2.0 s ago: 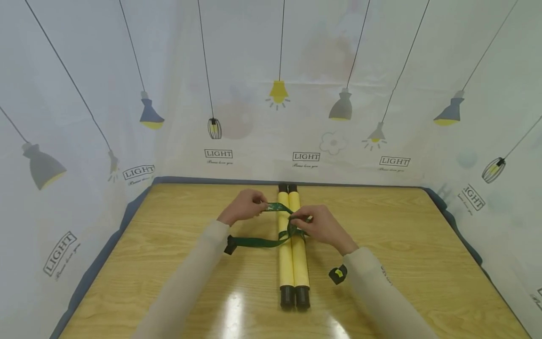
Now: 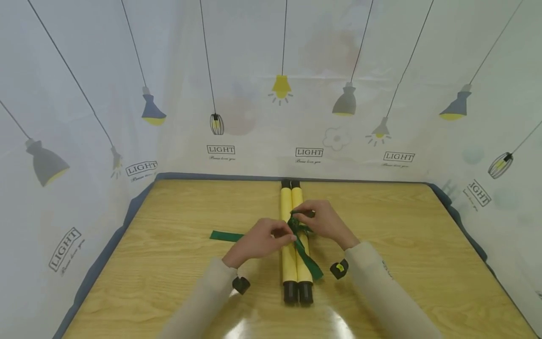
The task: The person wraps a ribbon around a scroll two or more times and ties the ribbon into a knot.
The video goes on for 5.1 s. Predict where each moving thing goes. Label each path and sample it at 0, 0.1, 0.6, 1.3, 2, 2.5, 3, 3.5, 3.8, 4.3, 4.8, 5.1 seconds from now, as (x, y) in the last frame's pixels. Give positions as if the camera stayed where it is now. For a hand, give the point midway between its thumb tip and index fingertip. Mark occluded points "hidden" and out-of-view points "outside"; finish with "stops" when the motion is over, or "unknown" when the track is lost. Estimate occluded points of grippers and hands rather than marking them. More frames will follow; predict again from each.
left hand: (294, 236) (291, 227) (293, 212) (293, 213) (293, 216) (290, 216) (285, 214) (277, 214) (272, 214) (272, 217) (282, 215) (294, 227)
right hand: (293, 213) (293, 213) (292, 211) (296, 214) (302, 243) (317, 240) (333, 246) (348, 257) (356, 266) (359, 262) (339, 237) (321, 225)

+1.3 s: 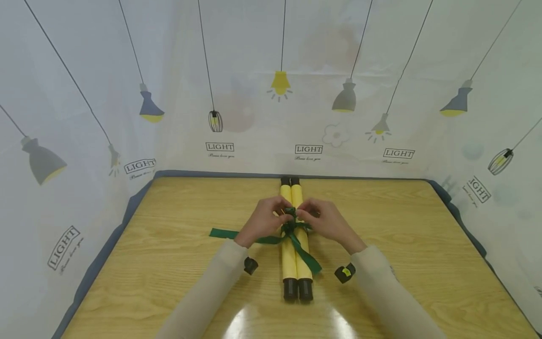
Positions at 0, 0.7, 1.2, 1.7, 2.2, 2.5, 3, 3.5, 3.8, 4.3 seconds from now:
left hand: (292, 211) (292, 213) (290, 213) (285, 211) (277, 212) (272, 212) (272, 215) (281, 212) (294, 225) (296, 229)
right hand: (296, 212) (302, 240) (317, 238) (333, 243) (348, 254) (356, 263) (359, 259) (339, 234) (320, 222) (299, 219)

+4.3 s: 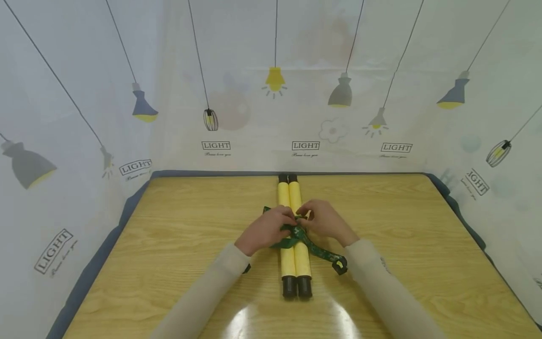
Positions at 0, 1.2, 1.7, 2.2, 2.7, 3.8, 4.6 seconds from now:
green ribbon: (297, 231) (300, 227) (299, 226) (298, 226) (296, 222) stops
left hand: (294, 227) (295, 216) (293, 216) (292, 216) (290, 210) (271, 216) (267, 217)
right hand: (297, 216) (297, 211) (298, 211) (298, 213) (300, 213) (312, 212) (322, 211)

